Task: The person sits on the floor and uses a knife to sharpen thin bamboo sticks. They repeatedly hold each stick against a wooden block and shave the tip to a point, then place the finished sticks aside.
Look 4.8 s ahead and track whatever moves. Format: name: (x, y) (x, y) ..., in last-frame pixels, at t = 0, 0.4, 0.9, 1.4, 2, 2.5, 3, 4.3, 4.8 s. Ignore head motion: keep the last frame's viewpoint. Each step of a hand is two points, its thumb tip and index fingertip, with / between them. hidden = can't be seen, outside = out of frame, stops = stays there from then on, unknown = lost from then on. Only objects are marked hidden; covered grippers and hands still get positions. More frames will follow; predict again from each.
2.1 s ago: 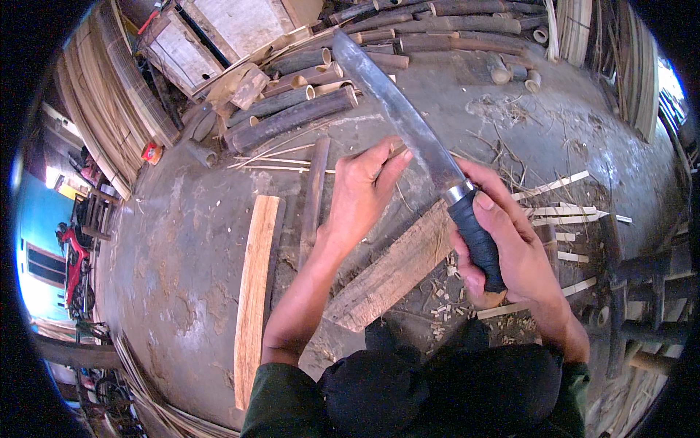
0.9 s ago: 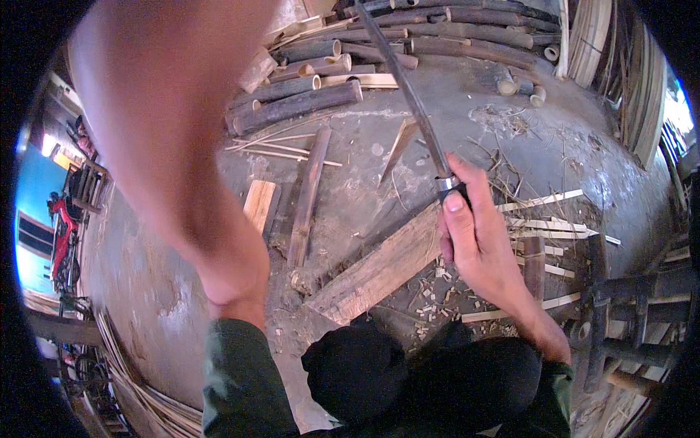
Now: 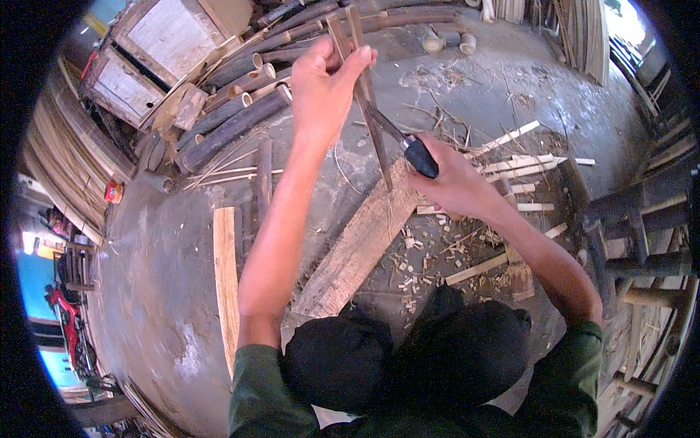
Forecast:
large knife with black handle: (394, 131) (396, 123) (404, 197) (436, 206) (330, 218) (381, 201) (398, 214) (397, 203) (393, 192)
thin bamboo strip: (363, 104) (372, 121) (366, 131) (340, 161) (345, 191) (343, 191) (349, 184) (346, 182) (334, 172)
left hand: (369, 50)/(365, 48) (398, 61)/(388, 69) (377, 29)/(375, 39) (221, 110)/(257, 116) (210, 197)/(255, 193) (216, 177)/(249, 183) (210, 170)/(254, 168) (222, 164)/(258, 179) (226, 151)/(252, 142)
right hand: (407, 176)/(407, 143) (409, 178)/(414, 154) (429, 229)/(434, 222) (437, 242)/(445, 212) (362, 257)/(367, 242) (392, 233)/(400, 232) (407, 231)/(414, 235) (392, 228)/(398, 227) (402, 225)/(408, 226)

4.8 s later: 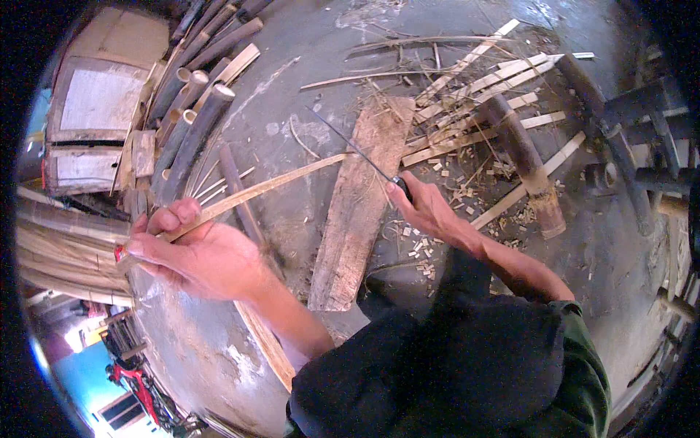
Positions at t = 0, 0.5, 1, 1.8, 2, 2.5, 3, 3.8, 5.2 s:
large knife with black handle: (364, 157) (323, 177) (307, 192) (381, 155) (312, 184) (347, 171) (386, 156) (394, 138) (375, 141)
thin bamboo strip: (252, 193) (252, 197) (256, 189) (260, 182) (250, 185) (255, 177) (255, 161) (286, 200) (351, 244)
left hand: (122, 256)/(146, 218) (127, 257)/(169, 239) (120, 233)/(161, 221) (111, 241)/(153, 215) (121, 256)/(163, 225) (117, 237)/(162, 209) (108, 212)/(155, 191) (292, 202)/(294, 185) (347, 274)/(345, 251)
right hand: (387, 192)/(397, 189) (357, 222)/(364, 204) (361, 214)/(371, 200) (398, 178)/(406, 179) (350, 217)/(360, 205) (375, 205)/(384, 195) (391, 183)/(403, 181) (418, 167)/(411, 133) (414, 145)/(419, 134)

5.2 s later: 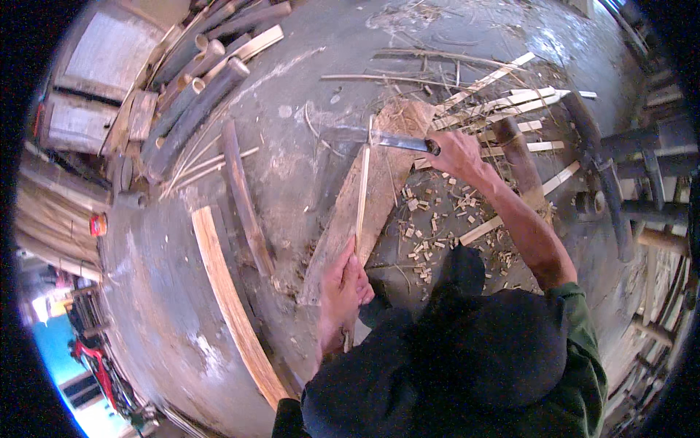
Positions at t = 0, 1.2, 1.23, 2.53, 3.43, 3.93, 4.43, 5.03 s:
large knife with black handle: (388, 140) (363, 204) (361, 205) (364, 172) (414, 171) (419, 187) (361, 160) (357, 151)
thin bamboo strip: (359, 235) (358, 226) (358, 227) (359, 219) (271, 138) (291, 133) (313, 140) (321, 147)
left hand: (353, 265)/(350, 243) (368, 241)/(368, 222) (367, 241)/(366, 222) (357, 249)/(364, 230) (313, 133)/(308, 124) (127, 162)/(164, 134) (125, 180)/(183, 157) (127, 210)/(190, 174)
right hand: (426, 150)/(432, 141) (414, 211)/(416, 201) (416, 206)/(417, 195) (411, 177)/(418, 169) (431, 210)/(432, 187) (417, 211)/(421, 183) (393, 191)/(402, 191) (386, 198)/(393, 193)

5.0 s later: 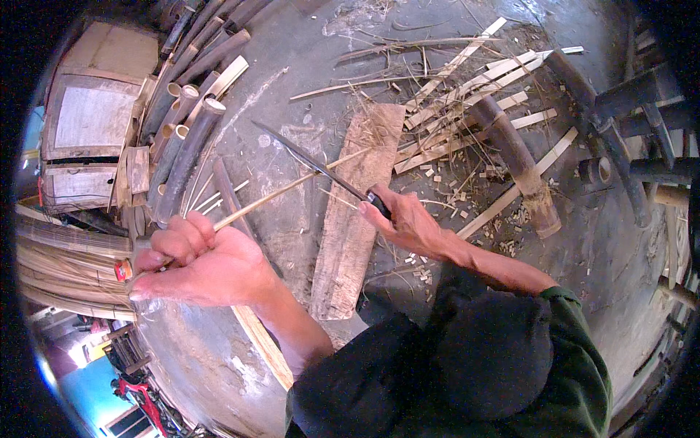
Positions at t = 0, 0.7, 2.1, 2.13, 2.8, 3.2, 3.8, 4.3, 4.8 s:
large knife with black handle: (326, 173) (312, 187) (273, 215) (274, 211) (388, 161) (376, 166) (343, 163) (358, 164) (346, 182)
thin bamboo strip: (262, 201) (257, 205) (265, 200) (266, 199) (269, 195) (242, 210) (260, 207) (248, 215) (238, 220)
left hand: (128, 294)/(162, 257) (130, 287)/(154, 247) (136, 288)/(173, 253) (136, 289)/(175, 254) (134, 283)/(171, 247) (133, 284)/(175, 247) (132, 281)/(184, 260) (137, 286)/(180, 262) (221, 200)/(258, 208)
right hand: (361, 214)/(371, 207) (364, 217)/(376, 212) (351, 233)/(358, 219) (348, 235)/(354, 219) (392, 188)/(402, 186) (393, 185)/(401, 188) (372, 204)/(385, 201) (382, 190)/(392, 196) (368, 208)/(378, 203)

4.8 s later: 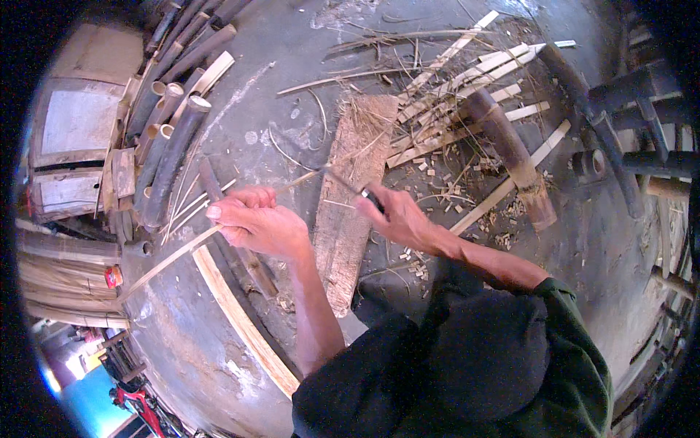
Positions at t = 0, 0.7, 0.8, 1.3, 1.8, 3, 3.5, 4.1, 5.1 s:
large knife with black handle: (339, 180) (348, 168) (372, 157) (368, 165) (342, 171) (357, 167) (361, 166) (359, 169) (371, 169)
thin bamboo strip: (230, 221) (230, 202) (233, 196) (233, 200) (228, 202) (235, 158) (251, 232) (180, 191) (180, 191)
left hand: (211, 200)/(250, 208) (214, 188)/(239, 191) (219, 182)/(234, 184) (233, 181)/(220, 180) (237, 182)/(221, 183) (255, 153)/(246, 148) (242, 229)/(245, 226) (261, 230)/(240, 235) (360, 248)/(317, 223)
right hand: (362, 206)/(372, 200) (380, 184)/(390, 189) (384, 178)/(392, 183) (385, 179)/(394, 184) (379, 185)/(390, 185) (406, 177)/(412, 185) (416, 172)/(421, 183) (414, 179)/(421, 184) (403, 197)/(406, 183)

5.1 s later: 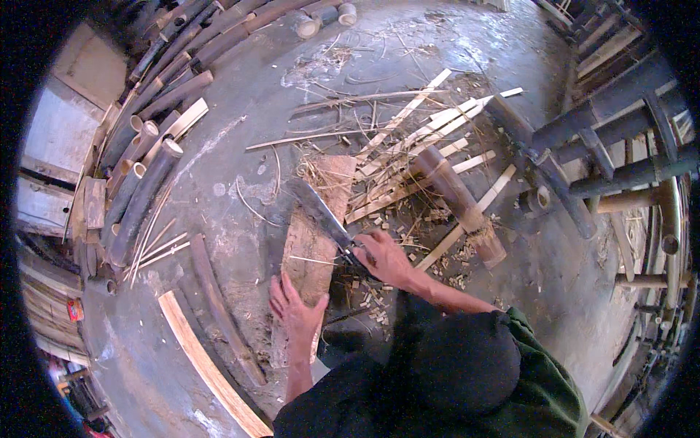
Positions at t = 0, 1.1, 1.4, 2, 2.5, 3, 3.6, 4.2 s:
large knife with black handle: (331, 224) (324, 215) (324, 215) (343, 210) (228, 271) (264, 253) (287, 235) (311, 223)
thin bamboo strip: (366, 97) (339, 88) (228, 227) (210, 233) (241, 258) (235, 258) (236, 256) (217, 267)
left hand: (321, 299)/(280, 275) (265, 268)/(240, 251) (166, 182)/(177, 167) (137, 253)/(154, 218) (103, 346)/(138, 309) (99, 337)/(140, 309) (97, 323)/(134, 305) (102, 333)/(141, 299)
right hand: (359, 250)/(361, 236) (340, 81)/(344, 76) (295, 248)/(292, 228) (377, 270)/(378, 238) (312, 305)/(303, 271) (317, 287)/(320, 270) (336, 260)/(342, 251) (341, 254)/(348, 252)

